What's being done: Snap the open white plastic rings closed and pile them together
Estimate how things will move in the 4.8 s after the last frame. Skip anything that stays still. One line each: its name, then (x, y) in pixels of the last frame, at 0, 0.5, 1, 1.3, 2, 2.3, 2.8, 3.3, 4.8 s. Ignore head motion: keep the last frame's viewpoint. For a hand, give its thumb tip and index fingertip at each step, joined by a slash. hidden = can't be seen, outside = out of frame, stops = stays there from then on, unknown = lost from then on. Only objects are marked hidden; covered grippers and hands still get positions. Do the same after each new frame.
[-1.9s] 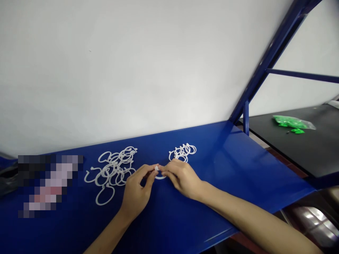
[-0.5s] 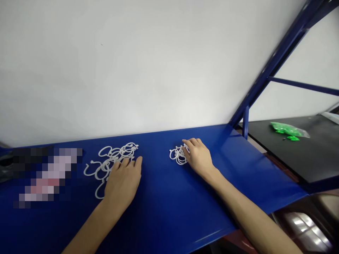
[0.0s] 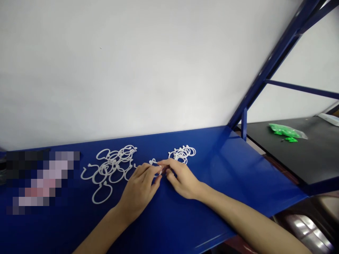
white plastic ring: (156, 167) (160, 168) (160, 174) (162, 168) (177, 156) hidden hidden hidden hidden
white plastic ring: hidden hidden hidden hidden (159, 164) (161, 168) (160, 173) (161, 172) hidden
left hand: (158, 173)/(161, 172) (154, 166)/(153, 160) (156, 172)/(159, 175) (157, 172)/(159, 168) (154, 166)/(157, 158) (156, 166)/(159, 162) (156, 168)/(157, 173) (157, 170)/(160, 173) (156, 164)/(156, 162)
right hand: (167, 171)/(157, 164) (165, 168)/(163, 164) (165, 172)/(162, 177) (166, 167)/(162, 169) (173, 157)/(170, 153) (166, 164)/(164, 165) (165, 170)/(159, 171) (165, 172)/(157, 172) (164, 171)/(161, 166)

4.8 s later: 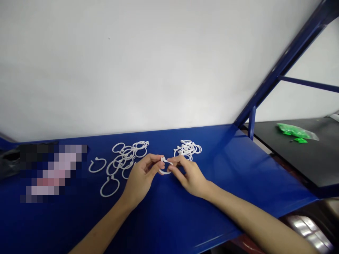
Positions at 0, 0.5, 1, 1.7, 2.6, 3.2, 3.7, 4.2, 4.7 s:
white plastic ring: (165, 167) (172, 164) (188, 145) hidden hidden hidden hidden hidden hidden
white plastic ring: hidden hidden hidden (164, 160) (165, 169) (167, 165) (191, 144) hidden hidden
white plastic ring: hidden hidden hidden hidden hidden hidden hidden (156, 164) (166, 165)
white plastic ring: hidden hidden hidden hidden hidden hidden hidden (154, 155) (165, 163)
left hand: (163, 161)/(163, 159) (161, 161)/(164, 155) (139, 152)/(139, 152) (164, 163)/(163, 168) (163, 165)/(167, 157) (168, 171)/(169, 150) (148, 160)/(148, 162) (148, 152)/(149, 157) (166, 163)/(164, 162)
right hand: (171, 167)/(168, 163) (175, 160)/(171, 160) (186, 142)/(184, 140) (169, 167)/(172, 163) (170, 171)/(167, 172) (173, 164)/(167, 164) (188, 140)/(186, 140) (178, 153)/(175, 150) (166, 169)/(167, 165)

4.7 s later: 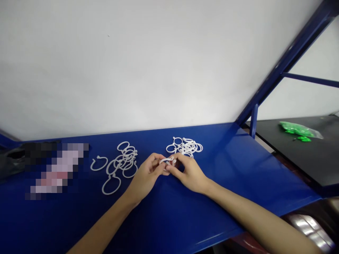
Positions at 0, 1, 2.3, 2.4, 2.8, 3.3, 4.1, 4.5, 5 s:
white plastic ring: (167, 163) (179, 168) (164, 168) (165, 169) (181, 153) (190, 144) hidden hidden hidden
white plastic ring: (166, 162) (149, 175) (149, 175) (149, 175) (155, 172) (160, 170) (167, 170) (172, 165) hidden
left hand: (167, 162)/(165, 161) (148, 163)/(153, 154) (161, 160)/(160, 154) (161, 161)/(160, 158) (159, 160)/(162, 151) (158, 162)/(158, 165) (162, 165)/(164, 170) (163, 165)/(164, 166) (133, 155)/(137, 151)
right hand: (167, 167)/(169, 163) (175, 159)/(167, 152) (170, 167)/(169, 167) (171, 168)/(169, 171) (180, 150)/(176, 150) (186, 142)/(184, 139) (171, 169)/(167, 171) (176, 161)/(170, 163) (195, 146)/(191, 148)

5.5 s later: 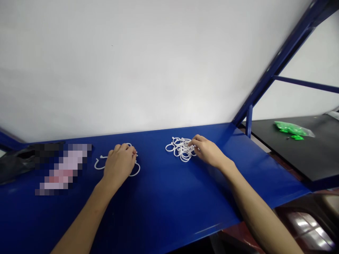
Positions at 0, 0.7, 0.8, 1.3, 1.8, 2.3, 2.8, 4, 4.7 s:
white plastic ring: hidden (140, 158) (143, 157) (144, 154) (154, 156) (162, 163) (161, 159) (190, 144) hidden
left hand: (135, 154)/(135, 154) (141, 153)/(140, 155) (142, 152)/(140, 155) (141, 157)/(141, 156) (152, 158)/(154, 159) (144, 157)/(145, 157) (159, 155)/(159, 157) (146, 157)/(150, 154) (143, 155)/(144, 156)
right hand: (196, 147)/(188, 146) (173, 164)/(168, 162) (169, 170)/(165, 166) (155, 193)/(149, 177) (161, 173)/(153, 163) (162, 168)/(164, 168) (164, 168)/(161, 162) (187, 141)/(183, 139) (178, 151)/(173, 146)

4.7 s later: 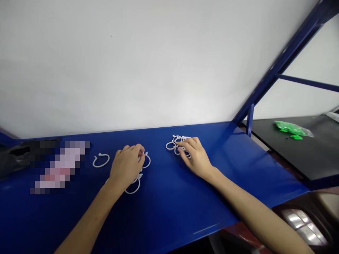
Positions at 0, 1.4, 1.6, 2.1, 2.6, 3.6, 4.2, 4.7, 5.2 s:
white plastic ring: (144, 161) (195, 138) (196, 139) (194, 136) stops
white plastic ring: hidden (138, 159) (143, 159) (160, 158) (165, 164) (180, 146) (168, 155) stops
white plastic ring: hidden (131, 179) (131, 179) (131, 179) (131, 179) (131, 179) (138, 171) (147, 172) (164, 162)
white plastic ring: hidden (132, 185) (132, 185) (132, 185) (132, 185) (132, 185) (139, 177) (145, 178) hidden
left hand: (143, 153)/(144, 154) (141, 154)/(145, 152) (140, 153)/(140, 155) (153, 154)/(150, 159) (164, 160)/(161, 170) (137, 169)/(142, 167) (147, 160)/(145, 165) (155, 161)/(151, 166) (166, 159)/(165, 152)
right hand: (180, 149)/(175, 144) (194, 137)/(192, 136) (196, 138)/(193, 138) (173, 159)/(171, 154) (171, 163)/(164, 159) (179, 145)/(176, 142) (177, 146)/(176, 138) (157, 194)/(155, 180) (170, 161)/(168, 159)

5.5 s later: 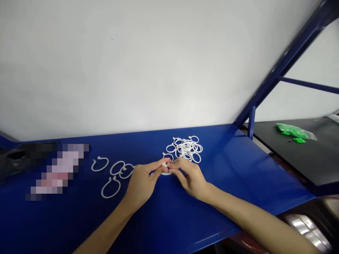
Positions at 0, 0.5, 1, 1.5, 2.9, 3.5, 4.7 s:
white plastic ring: (167, 169) (190, 147) hidden hidden hidden hidden hidden
white plastic ring: hidden hidden (147, 180) (161, 176) (171, 156) hidden hidden
white plastic ring: (127, 171) (127, 171) (127, 171) (127, 171) (130, 169) (168, 168) (178, 140)
white plastic ring: (118, 168) (118, 168) (118, 168) (118, 168) (118, 168) (118, 168) (127, 166)
left hand: (166, 164)/(170, 161) (154, 164)/(163, 154) (145, 170)/(148, 174) (158, 169)/(157, 172) (132, 166)/(138, 164) (164, 163)/(160, 160) (130, 161)/(134, 161)
right hand: (171, 170)/(167, 171) (188, 142)/(185, 141) (199, 139)/(199, 141) (181, 150)/(181, 145) (177, 151)/(173, 145) (169, 166)/(163, 165) (175, 138)/(175, 139)

